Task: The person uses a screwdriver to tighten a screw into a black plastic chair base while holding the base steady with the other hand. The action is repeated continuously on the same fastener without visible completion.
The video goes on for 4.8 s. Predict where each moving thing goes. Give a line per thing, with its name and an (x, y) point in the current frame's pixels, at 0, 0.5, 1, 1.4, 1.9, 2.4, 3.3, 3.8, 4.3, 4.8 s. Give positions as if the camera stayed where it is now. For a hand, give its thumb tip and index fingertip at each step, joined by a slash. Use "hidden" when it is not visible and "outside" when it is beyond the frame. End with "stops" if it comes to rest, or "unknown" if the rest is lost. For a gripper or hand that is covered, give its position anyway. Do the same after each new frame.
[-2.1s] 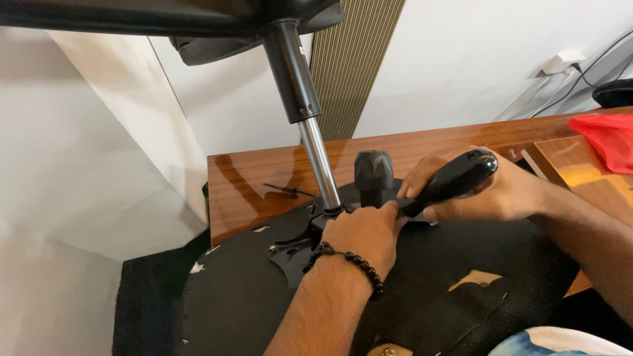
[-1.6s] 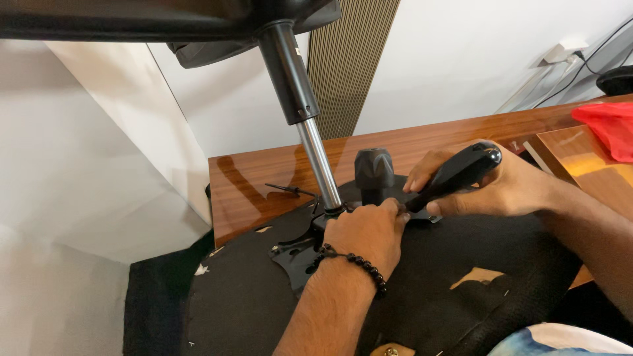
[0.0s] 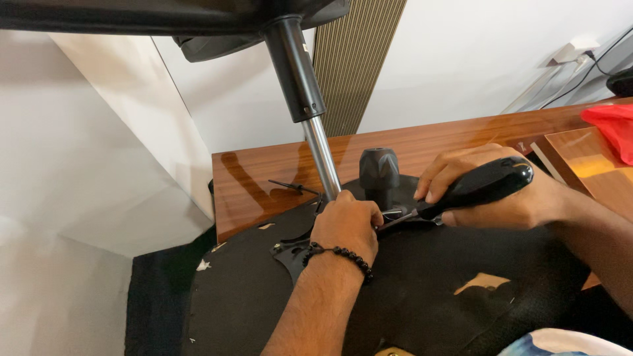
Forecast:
black-handled screwdriver: (465, 193) (451, 193) (449, 178) (448, 181) (452, 179) (445, 168) (455, 182) (454, 178) (457, 180) (460, 180)
left hand: (371, 232)/(375, 225) (396, 232)/(384, 221) (404, 216)/(394, 217) (409, 218)/(393, 223) (401, 217)/(397, 215) (406, 212)/(392, 218) (414, 215)/(400, 212) (415, 216)/(400, 221) (411, 213)/(403, 220) (407, 216)/(401, 219)
right hand: (450, 222)/(434, 202) (431, 227)/(421, 201) (424, 217)/(410, 190) (427, 219)/(416, 193) (437, 217)/(411, 195) (431, 203)/(410, 185) (430, 217)/(419, 194) (426, 215)/(422, 187) (435, 218)/(418, 183) (436, 217)/(425, 188)

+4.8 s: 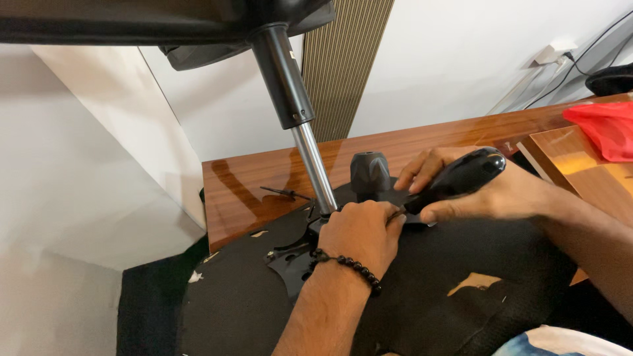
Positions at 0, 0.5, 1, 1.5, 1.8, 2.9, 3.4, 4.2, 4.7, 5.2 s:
black-handled screwdriver: (452, 182) (442, 175) (443, 174) (434, 176) (432, 170) (429, 170) (429, 169) (435, 176) (436, 172) (434, 166)
left hand: (401, 218)/(394, 221) (399, 215)/(389, 223) (396, 218)/(384, 228) (393, 218)/(384, 231) (393, 215)/(382, 225) (389, 220)/(381, 223) (393, 216)/(382, 228) (404, 219)/(391, 222) (398, 213)/(386, 225) (397, 213)/(387, 226)
right hand: (429, 219)/(418, 191) (434, 213)/(408, 183) (426, 209)/(404, 190) (424, 209)/(406, 189) (425, 203)/(401, 181) (422, 212)/(397, 187) (419, 205)/(402, 183) (415, 210)/(409, 187) (425, 212)/(406, 185) (432, 202)/(407, 178)

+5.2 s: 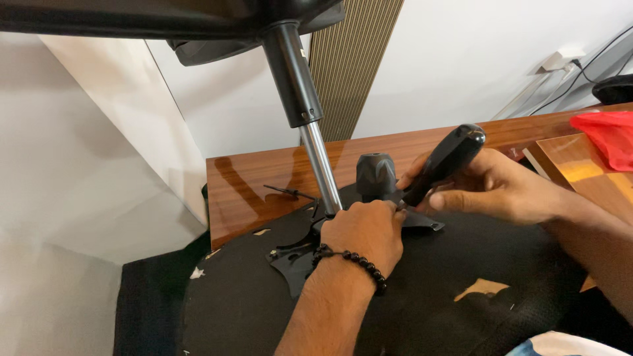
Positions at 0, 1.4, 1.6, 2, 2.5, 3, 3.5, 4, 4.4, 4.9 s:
black-handled screwdriver: (441, 167) (442, 170) (438, 169) (440, 168) (439, 169) (441, 173) (444, 171) (427, 187) (443, 171) (441, 175)
left hand: (403, 215)/(392, 227) (404, 216)/(391, 226) (406, 215)/(391, 228) (406, 214)/(393, 223) (409, 215)/(394, 221) (405, 215)/(395, 222) (406, 217)/(394, 222) (402, 229)/(388, 243) (407, 215)/(393, 220) (406, 219)/(392, 227)
right hand: (439, 204)/(414, 179) (425, 207)/(414, 182) (433, 203)/(411, 183) (428, 205)/(412, 187) (426, 205)/(414, 186) (433, 212)/(411, 182) (429, 210)/(413, 185) (428, 221)/(408, 199) (433, 207)/(418, 184) (432, 212)/(414, 188)

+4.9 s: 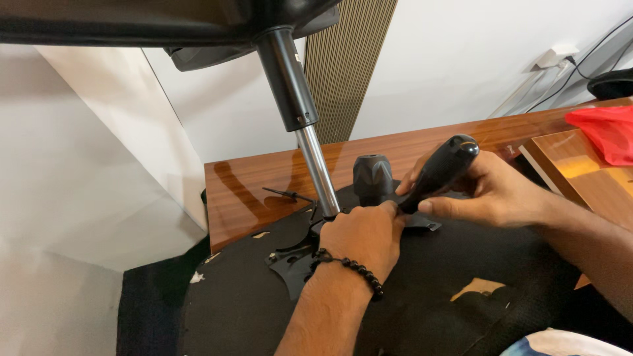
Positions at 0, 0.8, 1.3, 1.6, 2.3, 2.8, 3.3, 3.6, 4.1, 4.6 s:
black-handled screwdriver: (436, 175) (439, 174) (444, 180) (445, 177) (441, 180) (437, 164) (444, 178) (440, 172) (449, 174) (436, 181)
left hand: (402, 220)/(389, 228) (400, 221)/(384, 222) (408, 218)/(395, 223) (405, 220)/(391, 226) (390, 225)/(391, 221) (368, 236)/(390, 205) (392, 226)/(396, 219) (394, 219)/(392, 220) (397, 226)/(384, 228) (396, 232)/(383, 233)
right hand: (428, 212)/(410, 189) (429, 211)/(414, 185) (432, 215)/(416, 190) (421, 215)/(414, 192) (419, 216)/(410, 193) (431, 205)/(410, 187) (431, 217)/(406, 194) (423, 218)/(400, 187) (430, 216)/(405, 204) (419, 223)/(402, 204)

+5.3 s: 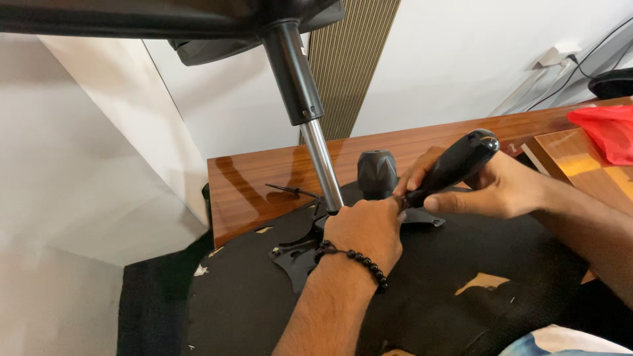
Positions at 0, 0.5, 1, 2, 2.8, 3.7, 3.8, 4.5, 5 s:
black-handled screwdriver: (447, 169) (450, 165) (452, 170) (450, 173) (436, 158) (441, 162) (438, 163) (436, 163) (438, 168)

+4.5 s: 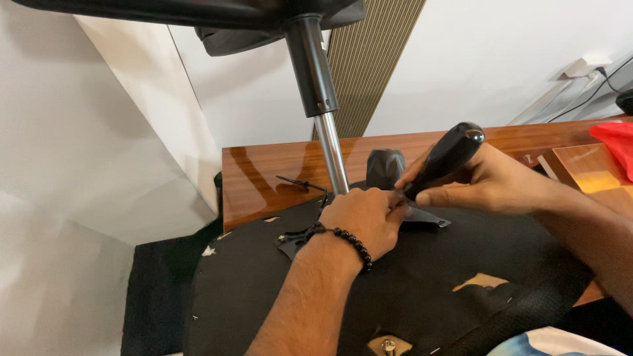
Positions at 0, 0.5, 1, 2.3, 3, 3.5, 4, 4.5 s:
left hand: (404, 211)/(401, 214) (407, 214)/(396, 216) (401, 211)/(390, 212) (398, 214)/(389, 217) (403, 205)/(394, 215) (403, 210)/(389, 218) stops
right hand: (425, 202)/(405, 186) (427, 205)/(409, 186) (433, 200)/(410, 179) (427, 201)/(406, 183) (436, 200)/(408, 171) (425, 197)/(405, 178) (420, 199)/(410, 177) (426, 203)/(405, 183)

